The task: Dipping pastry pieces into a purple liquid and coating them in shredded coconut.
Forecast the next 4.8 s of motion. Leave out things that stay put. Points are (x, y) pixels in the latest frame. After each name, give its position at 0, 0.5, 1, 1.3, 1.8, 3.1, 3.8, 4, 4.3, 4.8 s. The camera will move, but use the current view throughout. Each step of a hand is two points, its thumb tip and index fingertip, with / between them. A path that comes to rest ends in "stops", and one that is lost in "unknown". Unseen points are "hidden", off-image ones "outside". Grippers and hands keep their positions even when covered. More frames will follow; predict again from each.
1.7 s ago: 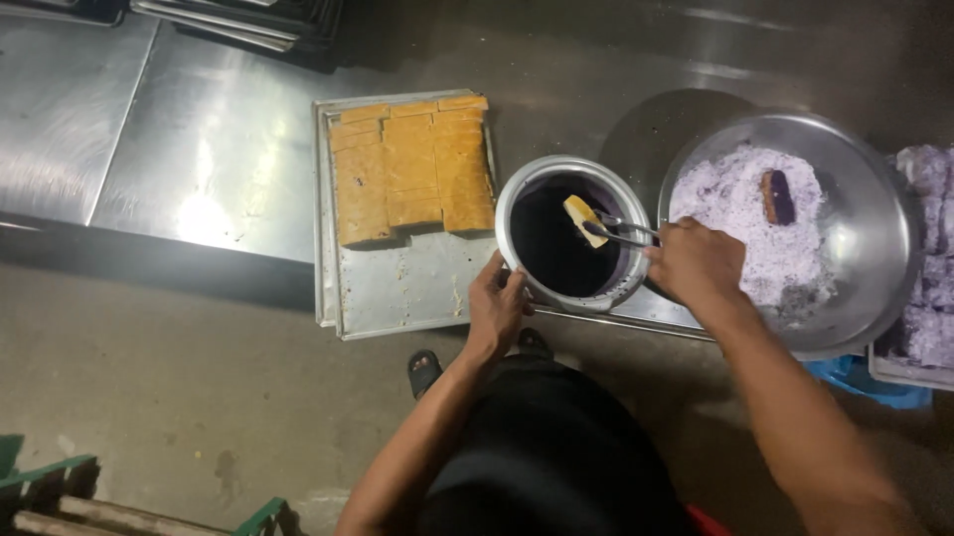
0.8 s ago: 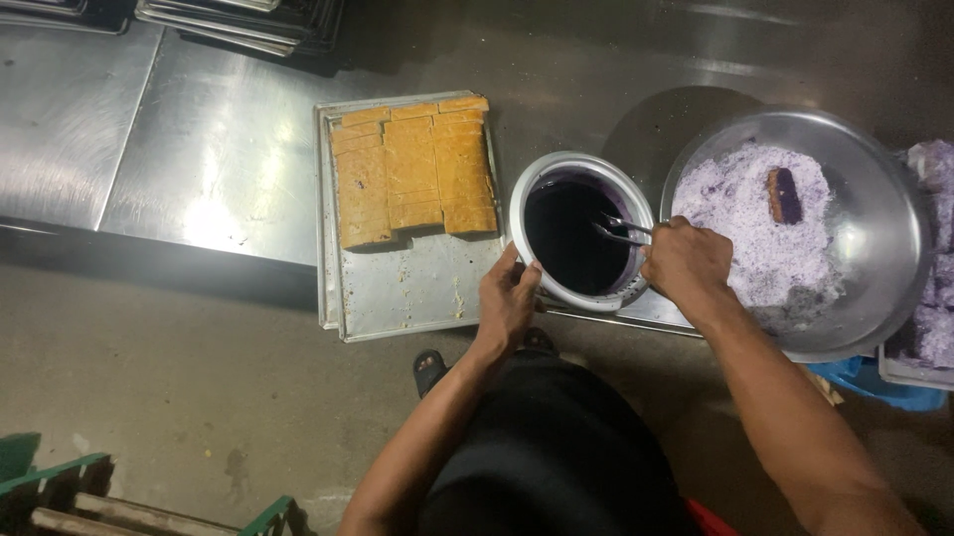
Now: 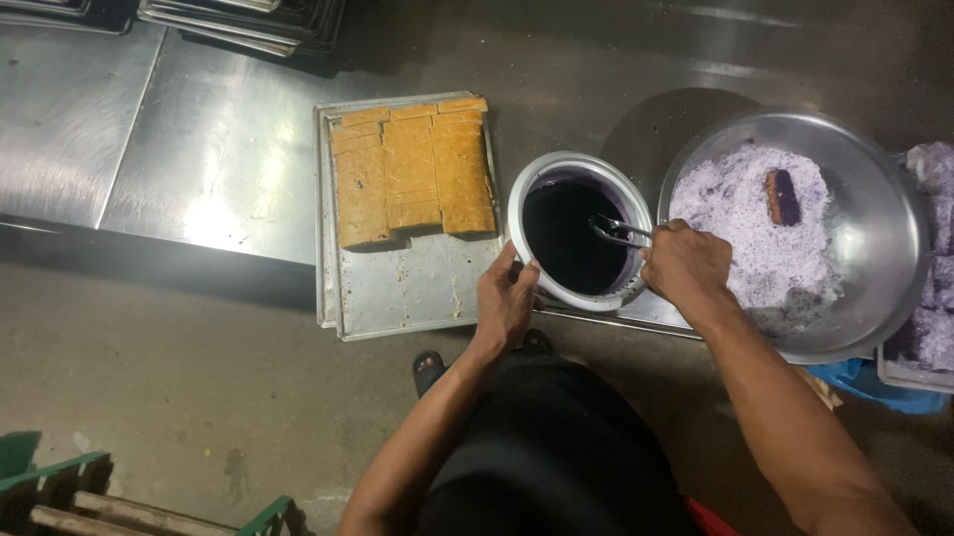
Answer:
metal tongs: (623, 232) (625, 239) (632, 247) (636, 250) (637, 262) (557, 182) (379, 224) (380, 222) (369, 229) (410, 210)
rectangular pastry slice: hidden (578, 214) (584, 210) (589, 212) (591, 223) (764, 181) stops
right hand: (643, 258)/(660, 257) (644, 263)/(659, 256) (648, 276)/(664, 263) (651, 281)/(669, 268) (652, 290)/(670, 276) (558, 201)/(567, 166) (414, 215)/(415, 210) (413, 219)/(416, 213) (402, 223)/(407, 219) (441, 223)/(459, 212)

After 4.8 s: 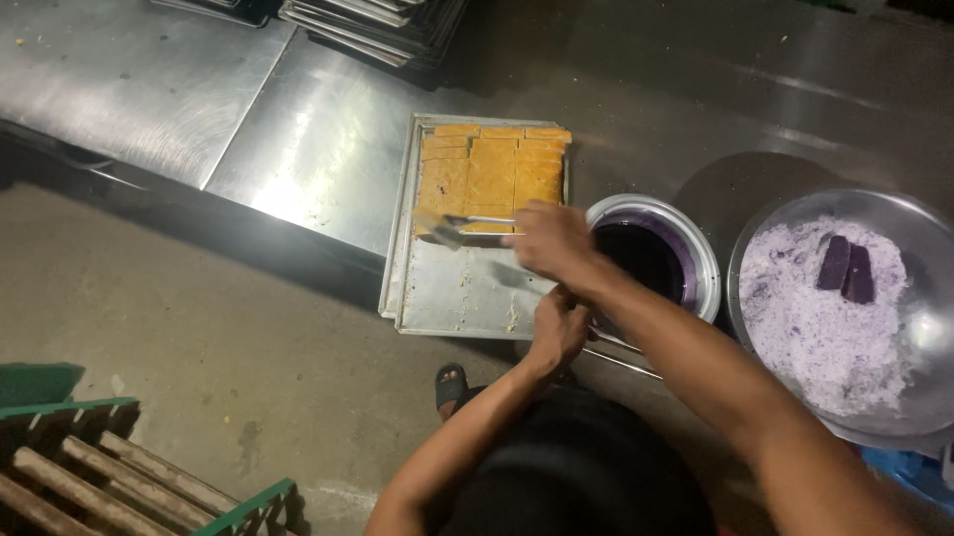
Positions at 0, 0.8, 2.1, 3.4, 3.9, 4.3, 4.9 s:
metal tongs: (480, 226) (691, 283) (692, 291) (703, 313) (796, 316) (835, 297) (557, 225)
rectangular pastry slice: (437, 228) (662, 263) (658, 263) (668, 270) (766, 261) (800, 262) (809, 259)
left hand: (588, 298)/(593, 292) (593, 300)/(598, 280) (595, 299)/(598, 275) (605, 296)/(609, 274) (603, 299)/(607, 275) (596, 298)/(597, 274) (588, 301)/(590, 281)
right hand: (507, 245)/(525, 237) (707, 312)/(726, 315) (707, 321)/(723, 317) (714, 343)/(735, 333) (797, 355)/(801, 352) (832, 331)/(870, 334) (591, 232)/(594, 215)

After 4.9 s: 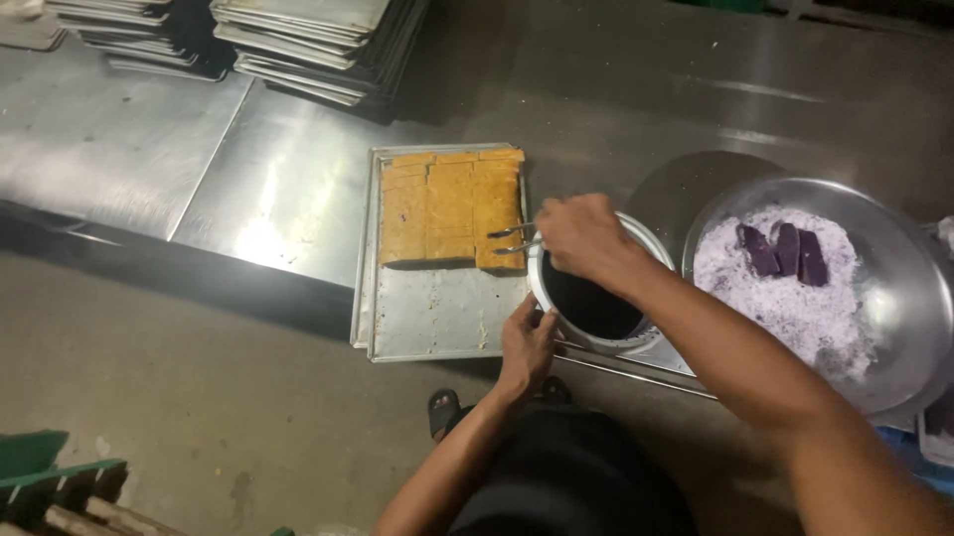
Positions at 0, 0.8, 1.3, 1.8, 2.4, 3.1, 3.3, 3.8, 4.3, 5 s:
metal tongs: (514, 238) (499, 254) (515, 240) (533, 225) (660, 255) (634, 267) (632, 270) (645, 277) (657, 295) (665, 296)
rectangular pastry slice: (501, 265) (501, 265) (491, 248) (479, 228) (624, 254) (614, 256) (611, 257) (603, 259) (618, 262) (625, 262)
right hand: (547, 242)/(549, 225) (527, 248)/(529, 244) (504, 260)/(508, 259) (562, 246)/(571, 230) (685, 276)/(709, 276) (662, 284)/(669, 279) (660, 283)/(665, 278) (667, 305)/(682, 303) (673, 324)/(692, 313) (678, 328)/(697, 316)

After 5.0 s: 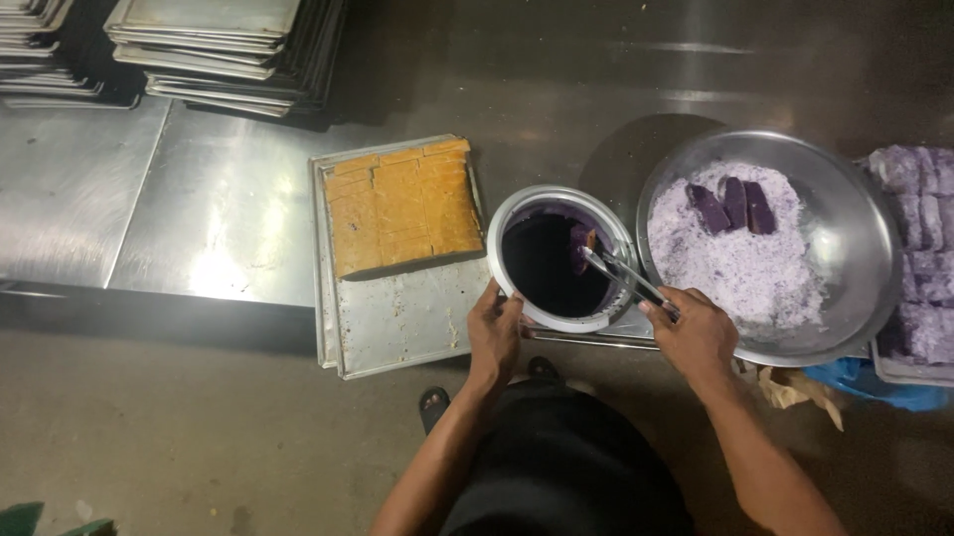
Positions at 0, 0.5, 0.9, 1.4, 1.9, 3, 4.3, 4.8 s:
metal tongs: (626, 277) (639, 283) (748, 255) (740, 218) (459, 226) hidden (588, 237) (579, 243)
rectangular pastry slice: (581, 250) (592, 256) (700, 225) (669, 229) stops
rectangular pastry slice: hidden hidden hidden hidden (439, 255) (437, 253) (564, 244) (561, 244)
right hand: (642, 307)/(659, 292) (658, 313)/(673, 300) (753, 282)/(766, 281) (741, 251)/(769, 235) (501, 232)/(504, 219) (463, 249)/(468, 248) (625, 247)/(633, 244) (610, 255)/(616, 247)

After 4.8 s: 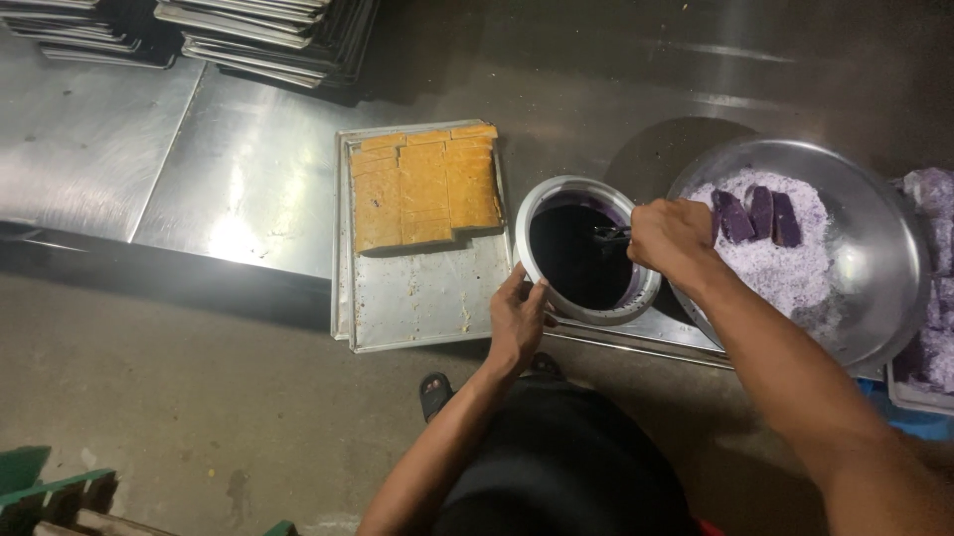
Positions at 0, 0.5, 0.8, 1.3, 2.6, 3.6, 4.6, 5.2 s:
metal tongs: (613, 234) (623, 234) (638, 252) (625, 248) (653, 256) (873, 285) (443, 224) (430, 236)
rectangular pastry slice: (597, 232) (593, 232) (603, 244) hidden (614, 225) (834, 258) (814, 254) (814, 254)
left hand: (544, 278)/(543, 256) (543, 277)/(547, 261) (546, 279)/(547, 254) (549, 278)/(551, 256) (547, 277)/(548, 255) (553, 277)/(555, 257) (531, 277)/(532, 268) (529, 284)/(542, 287)
right hand: (644, 248)/(650, 241) (657, 254)/(676, 260) (660, 274)/(676, 271) (650, 268)/(664, 266) (665, 285)/(684, 270) (868, 310)/(901, 327) (485, 233)/(482, 224) (458, 234)/(459, 228)

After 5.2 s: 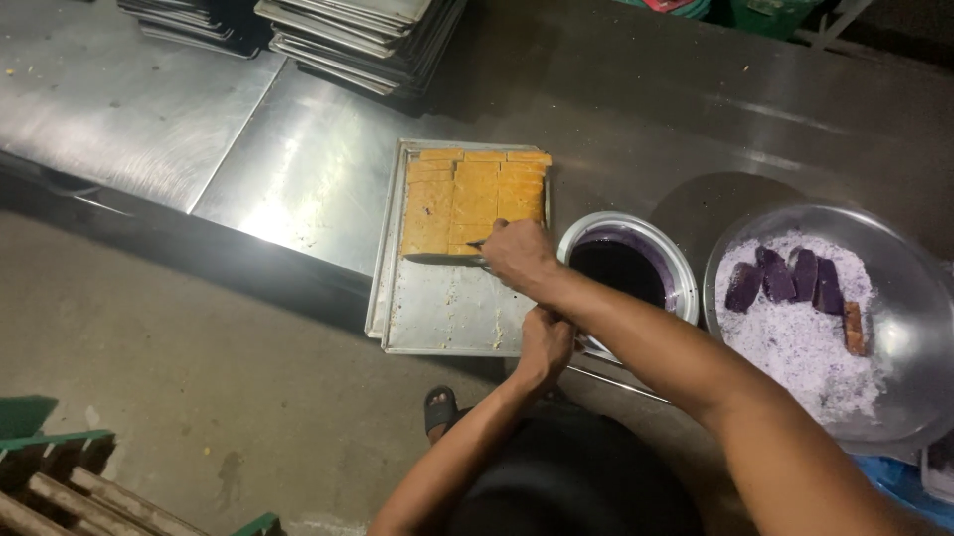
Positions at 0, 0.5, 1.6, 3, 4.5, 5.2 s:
metal tongs: (477, 253) (513, 241) (668, 284) (695, 303) (700, 316) (869, 354)
rectangular pastry slice: (470, 255) (471, 245) (644, 279) (652, 271) (654, 279) (811, 332)
left hand: (569, 314)/(580, 319) (577, 309)/(582, 299) (587, 309)/(587, 287) (593, 308)/(595, 283) (596, 306)/(602, 285) (598, 309)/(604, 293)
right hand: (505, 256)/(506, 250) (534, 256)/(552, 253) (691, 309)/(701, 305) (708, 336)/(727, 324) (712, 346)/(732, 333) (878, 385)/(915, 405)

